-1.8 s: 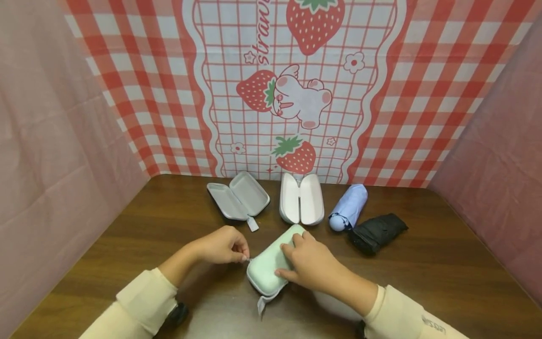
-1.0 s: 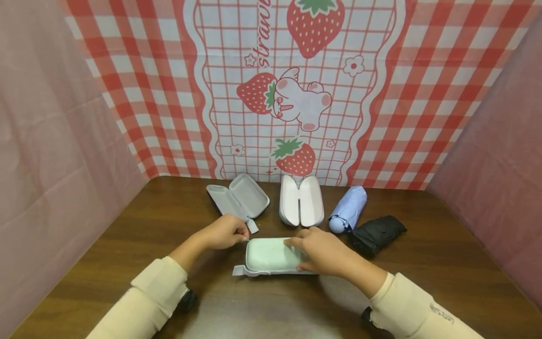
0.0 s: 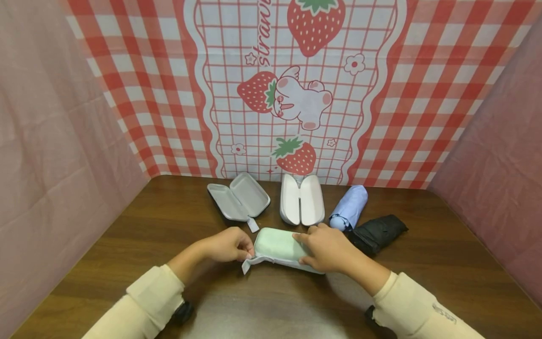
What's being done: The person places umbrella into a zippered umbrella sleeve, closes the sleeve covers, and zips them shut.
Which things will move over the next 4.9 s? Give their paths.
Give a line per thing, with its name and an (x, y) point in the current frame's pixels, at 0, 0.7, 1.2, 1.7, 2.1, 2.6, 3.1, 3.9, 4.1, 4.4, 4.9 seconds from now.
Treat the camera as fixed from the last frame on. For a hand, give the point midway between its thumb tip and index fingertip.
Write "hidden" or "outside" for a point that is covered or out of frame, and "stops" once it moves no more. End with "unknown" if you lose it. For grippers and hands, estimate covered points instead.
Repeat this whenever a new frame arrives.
mint green zippered case: (290, 250) (291, 250) (292, 252) (293, 252) (292, 253) (285, 255) (255, 246) (190, 238) (181, 236) (172, 234) (168, 233)
left hand: (255, 258) (258, 258) (269, 238) (286, 248) (289, 252) (284, 251) (256, 245) (190, 239) (182, 237) (174, 236) (170, 235)
right hand: (301, 248) (306, 250) (318, 248) (324, 247) (328, 248) (332, 243) (336, 241) (340, 237) stops

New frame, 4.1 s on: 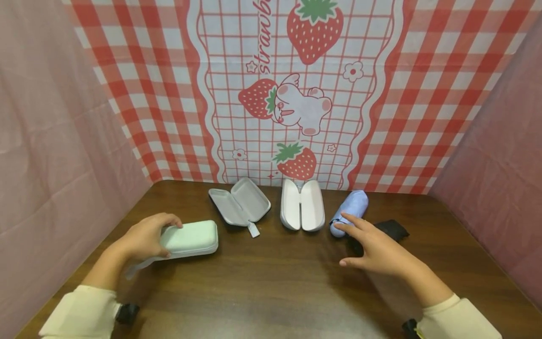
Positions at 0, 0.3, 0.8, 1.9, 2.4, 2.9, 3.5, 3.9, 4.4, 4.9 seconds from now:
mint green zippered case: (182, 240) (173, 238) (169, 237) stops
black zippered case with grey lining: (240, 203) (240, 203) (240, 203) (240, 203) (240, 203) (240, 204) (240, 204) (240, 207) (242, 212) (243, 226)
black folded umbrella: (380, 235) (380, 235) (380, 235) (380, 235) (375, 241) (376, 241) (374, 240) (373, 239) (374, 242) (369, 250)
left hand: (183, 241) (176, 240) (172, 240) (206, 220) (220, 212) (223, 199) (221, 201) (223, 200) (223, 200) (226, 208)
right hand: (340, 242) (340, 242) (342, 243) (365, 241) (370, 236) (376, 236) (375, 242) (373, 243) (372, 245) (369, 250)

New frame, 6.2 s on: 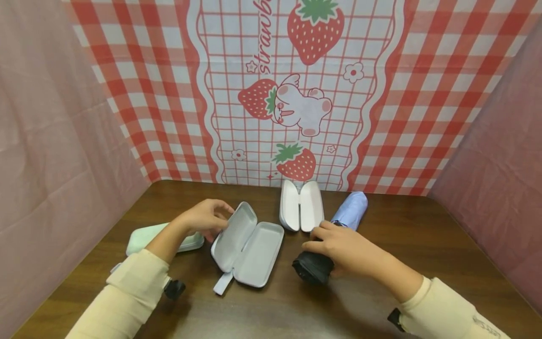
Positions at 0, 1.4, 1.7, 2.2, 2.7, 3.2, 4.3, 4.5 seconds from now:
black zippered case with grey lining: (247, 247) (254, 252) (254, 253) (256, 252) (255, 252) (257, 252) (265, 260) (264, 261)
black folded umbrella: (319, 263) (263, 267) (263, 267) (266, 261) (266, 261) (261, 261) hidden hidden
left hand: (236, 219) (246, 222) (245, 222) (247, 224) (240, 232) (244, 226) (263, 269) (263, 271)
right hand: (320, 260) (265, 264) (267, 262) (298, 237) (297, 239) (299, 247) (294, 239) (293, 241)

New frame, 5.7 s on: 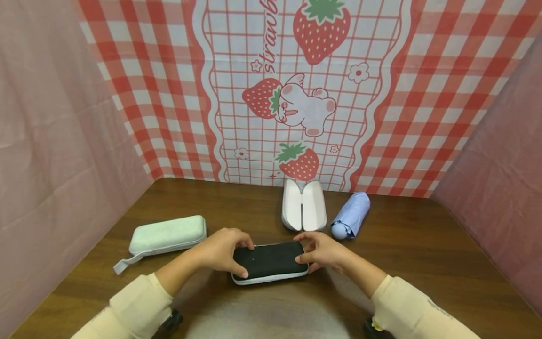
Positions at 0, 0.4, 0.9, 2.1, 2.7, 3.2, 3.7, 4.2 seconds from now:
black zippered case with grey lining: (269, 263) (270, 262) (270, 265) (276, 261) (281, 255) stops
left hand: (255, 261) (253, 252) (254, 262) (259, 253) (267, 248) stops
right hand: (300, 250) (300, 250) (301, 253) (308, 252) (288, 235) (285, 239) (288, 240) (300, 242)

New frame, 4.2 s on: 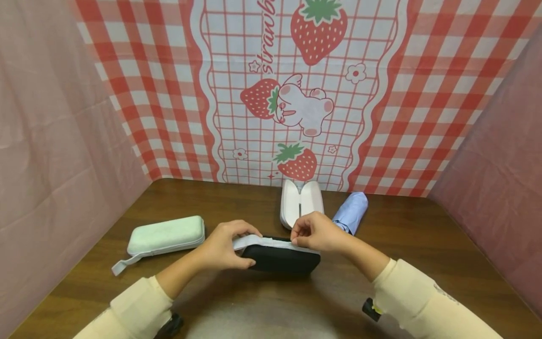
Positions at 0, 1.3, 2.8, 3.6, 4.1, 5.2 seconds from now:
left hand: (264, 249) (251, 247) (276, 257) (277, 257) (278, 259) (281, 275)
right hand: (298, 242) (318, 248) (312, 240) (318, 254) (315, 248) (306, 253)

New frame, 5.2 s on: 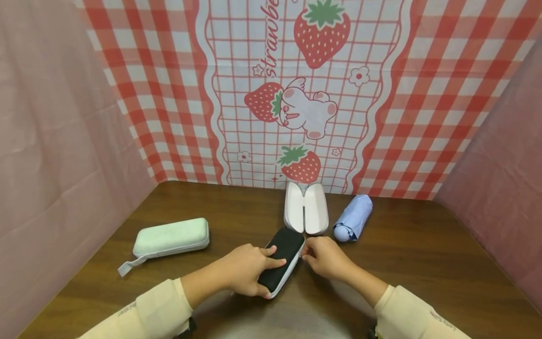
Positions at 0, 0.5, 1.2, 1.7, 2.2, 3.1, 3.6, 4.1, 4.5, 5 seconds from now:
black zippered case with grey lining: (280, 262) (279, 261) (280, 265) (280, 269) (274, 257) (267, 246) (266, 249) (266, 249) (267, 250) (257, 235)
left hand: (284, 277) (293, 270) (280, 251) (274, 254) (269, 249) (264, 250) (262, 253) (273, 249) (273, 247) (263, 235)
right hand: (310, 255) (305, 263) (307, 261) (306, 259) (314, 254) (309, 257) (307, 258) (312, 255) (323, 249) (332, 246)

